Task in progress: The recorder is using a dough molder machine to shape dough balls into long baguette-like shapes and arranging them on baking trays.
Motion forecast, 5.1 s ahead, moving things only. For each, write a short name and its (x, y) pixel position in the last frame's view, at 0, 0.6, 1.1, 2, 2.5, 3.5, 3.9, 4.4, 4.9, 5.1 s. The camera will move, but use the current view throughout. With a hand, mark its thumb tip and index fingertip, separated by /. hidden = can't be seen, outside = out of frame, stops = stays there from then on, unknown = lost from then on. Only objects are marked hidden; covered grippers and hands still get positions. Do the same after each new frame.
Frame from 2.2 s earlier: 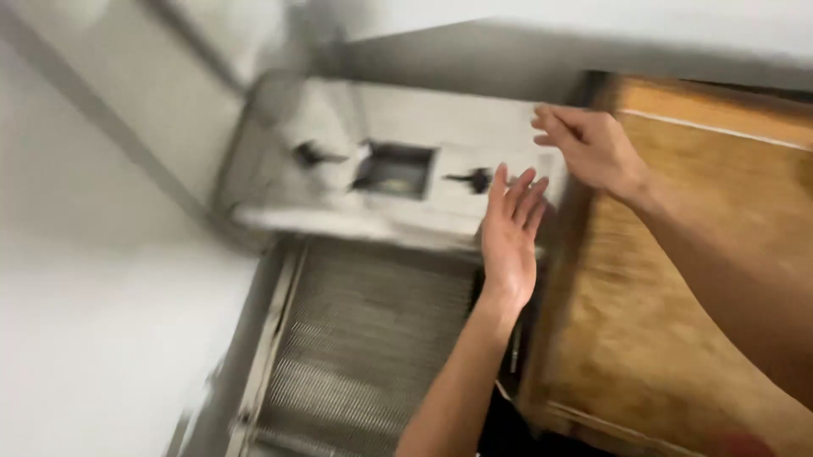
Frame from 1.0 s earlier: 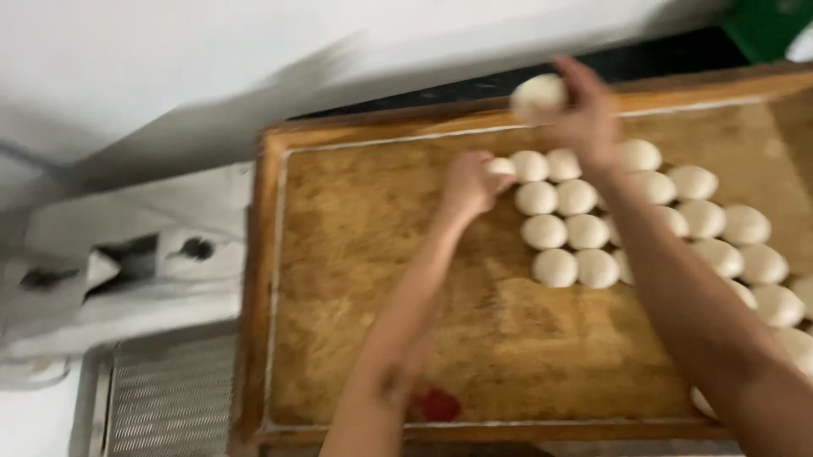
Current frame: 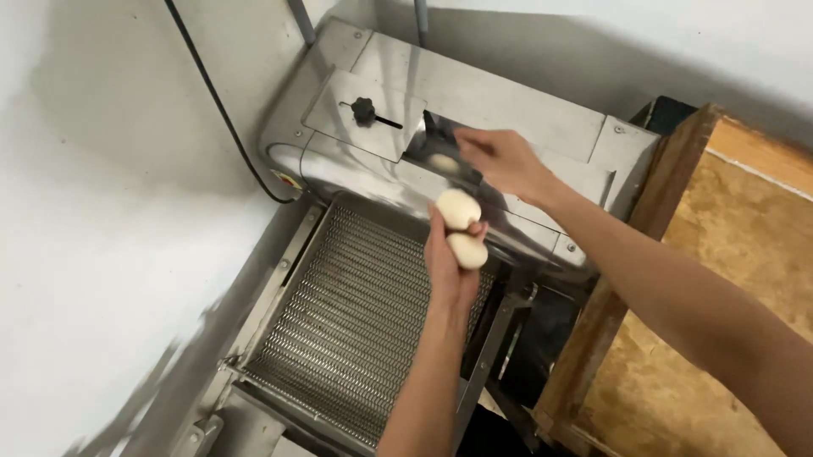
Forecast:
round dough ball: (457, 208) (438, 160) hidden hidden hidden hidden hidden hidden hidden hidden
round dough ball: (466, 250) (473, 222) (445, 165) hidden hidden hidden hidden hidden hidden hidden
left hand: (431, 211)/(456, 201) (426, 202)/(461, 178) (404, 268)/(443, 231) outside outside outside outside outside outside outside
right hand: (459, 155)/(455, 142) (466, 160)/(463, 150) (464, 143)/(469, 135) outside outside outside outside outside outside outside

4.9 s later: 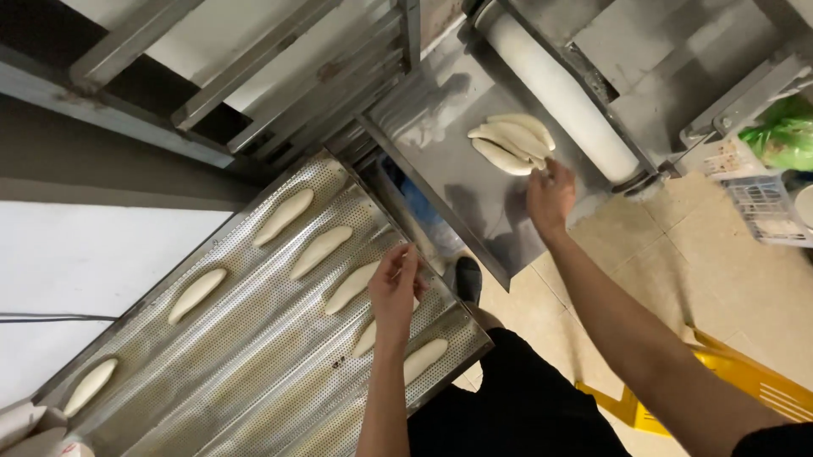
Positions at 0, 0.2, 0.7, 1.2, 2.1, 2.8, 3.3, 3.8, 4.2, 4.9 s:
shaped dough log: (504, 140) (500, 137) (513, 156) (314, 310) (227, 329) stops
shaped dough log: hidden hidden hidden hidden (532, 119) (450, 189) (250, 367) (262, 364) stops
shaped dough log: hidden hidden hidden hidden hidden hidden hidden (514, 135) (518, 135) (316, 391)
left hand: (410, 254)/(415, 247) (413, 257)/(417, 248) (416, 265)/(420, 254) (277, 325)/(291, 314) (271, 313)/(270, 307) (410, 215)/(423, 206) (231, 369)/(237, 364) (254, 357)/(247, 356) (427, 254)/(423, 243) (303, 393)/(307, 376)
right hand: (534, 170)/(548, 158) (519, 151)/(529, 122) (512, 146)/(513, 146) (307, 314)/(313, 302) (537, 127)/(551, 120) (464, 199)/(455, 170) (266, 370)/(259, 353) (516, 146)/(526, 131) (521, 147)/(534, 122) (337, 399)/(309, 378)

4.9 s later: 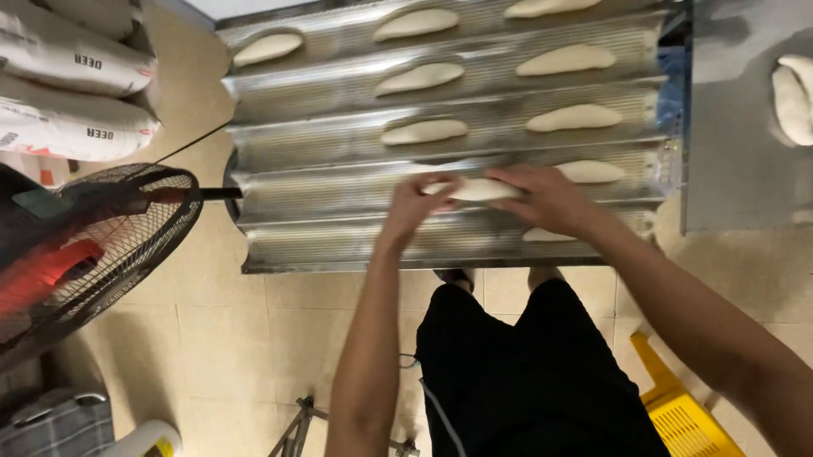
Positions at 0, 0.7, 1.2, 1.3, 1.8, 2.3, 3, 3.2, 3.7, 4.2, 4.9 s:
shaped dough log: (474, 189) (424, 192) (424, 192) (424, 192) (424, 192) (424, 192) (424, 192) (424, 192) (424, 192) (424, 192) hidden
shaped dough log: hidden outside outside outside (382, 134) (287, 104) (287, 104) (287, 104) (287, 104) (287, 104) hidden
shaped dough log: (790, 107) (790, 107) (790, 107) (790, 107) (790, 107) (790, 107) (776, 117) (780, 99) (355, 160) (304, 153) hidden
left hand: (457, 184)/(457, 178) (478, 159)/(463, 155) (696, 129)/(678, 121) (706, 116)/(684, 109) (358, 125)/(362, 125) (233, 102)/(243, 95) (585, 127)/(581, 117) (660, 131)/(643, 104) (324, 153)/(327, 149) (283, 140)/(245, 139) outside
right hand: (498, 205)/(486, 171) outside outside outside (393, 139)/(391, 118) (363, 100)/(359, 90) (794, 147)/(806, 121) outside/(782, 103) (368, 172)/(364, 151) (364, 148)/(355, 133) (731, 371)/(717, 352)

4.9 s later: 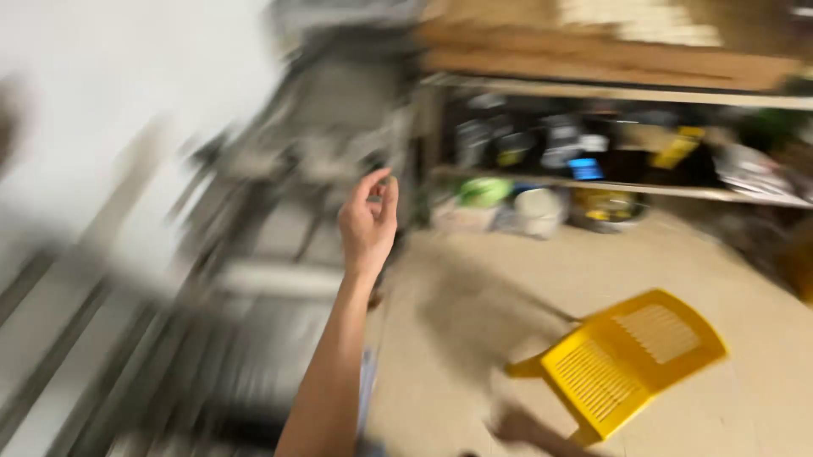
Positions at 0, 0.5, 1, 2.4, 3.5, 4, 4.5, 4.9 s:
round dough ball: hidden hidden (580, 3) hidden (378, 2) outside outside hidden
left hand: (394, 188)/(385, 174) (594, 40)/(596, 42) (579, 9)/(572, 15) outside outside (351, 4)/outside outside outside

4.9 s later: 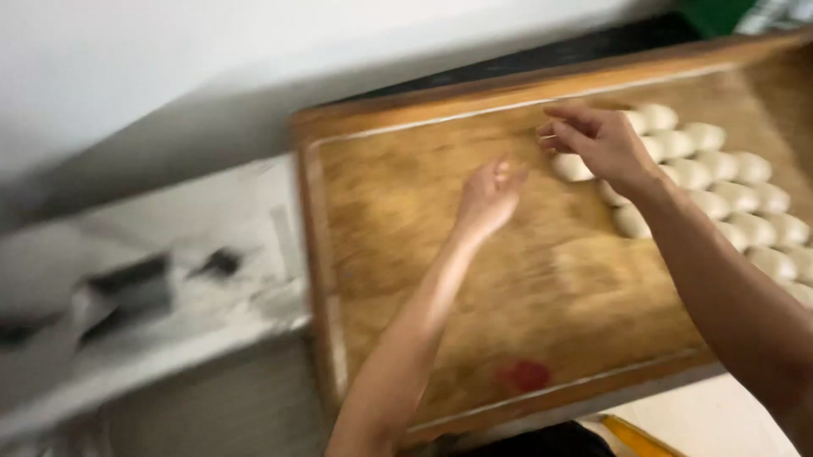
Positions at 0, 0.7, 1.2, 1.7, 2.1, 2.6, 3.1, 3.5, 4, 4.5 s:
round dough ball: (657, 118) (645, 122) (527, 121) (151, 284) hidden hidden hidden hidden hidden hidden
round dough ball: (613, 163) (613, 163) (536, 191) (208, 350) (160, 295) (136, 304) hidden hidden hidden hidden
round dough ball: (573, 166) (525, 171) (503, 218) (245, 381) (213, 315) (177, 300) (130, 322) hidden hidden hidden
left hand: (527, 169)/(502, 148) (551, 142)/(530, 143) (540, 204)/(518, 186) (186, 365)/(208, 335) (146, 329)/(167, 292) (146, 339)/(168, 282) (195, 419)/(211, 357) outside outside outside
right hand: (561, 124)/(553, 105) (641, 135)/(640, 102) (530, 98)/(520, 107) (146, 292)/(138, 271) (154, 304)/(147, 277) (176, 304)/(162, 280) (192, 221)/(180, 198) (300, 368)/(277, 352) outside outside

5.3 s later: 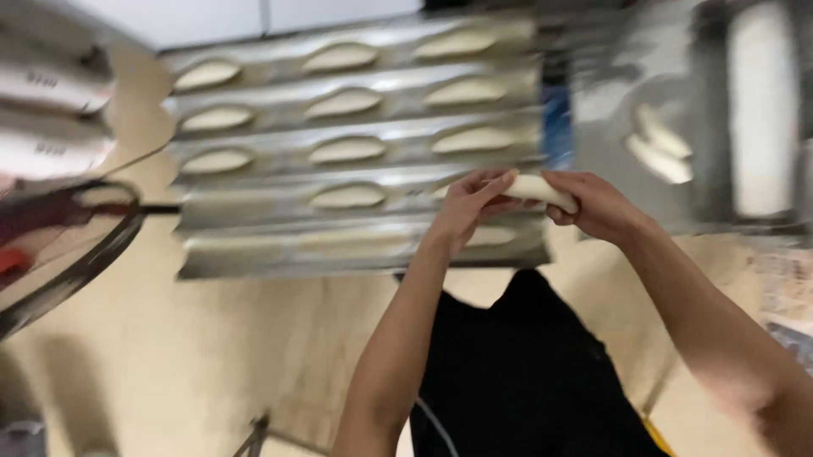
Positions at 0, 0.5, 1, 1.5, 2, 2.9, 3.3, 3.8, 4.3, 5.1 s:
shaped dough log: (539, 189) (351, 250) (355, 246) (355, 246) (355, 246) (355, 246) (355, 246) (355, 246) (355, 246) hidden
shaped dough log: hidden (633, 142) (688, 115) (671, 83) (309, 198) (225, 212) (225, 212) (225, 212) hidden hidden
shaped dough log: hidden (691, 117) (691, 117) hidden hidden (692, 114) (694, 105) (428, 220) (242, 249) hidden
left hand: (502, 180)/(503, 169) (332, 242)/(331, 244) (342, 211)/(339, 213) (545, 167)/(541, 160) (299, 190)/(310, 190) (342, 182)/(338, 177) (533, 173)/(532, 164) (387, 208)/(400, 200) (218, 243)/(220, 250) outside
right hand: (551, 171)/(533, 186) (385, 258)/(377, 242) (672, 144)/(679, 144) (656, 98)/(676, 76) (329, 207)/(328, 187) (701, 116)/(715, 117) (688, 110)/(717, 98) (434, 202)/(425, 214) (249, 263)/(247, 249) (247, 344)/(240, 336)

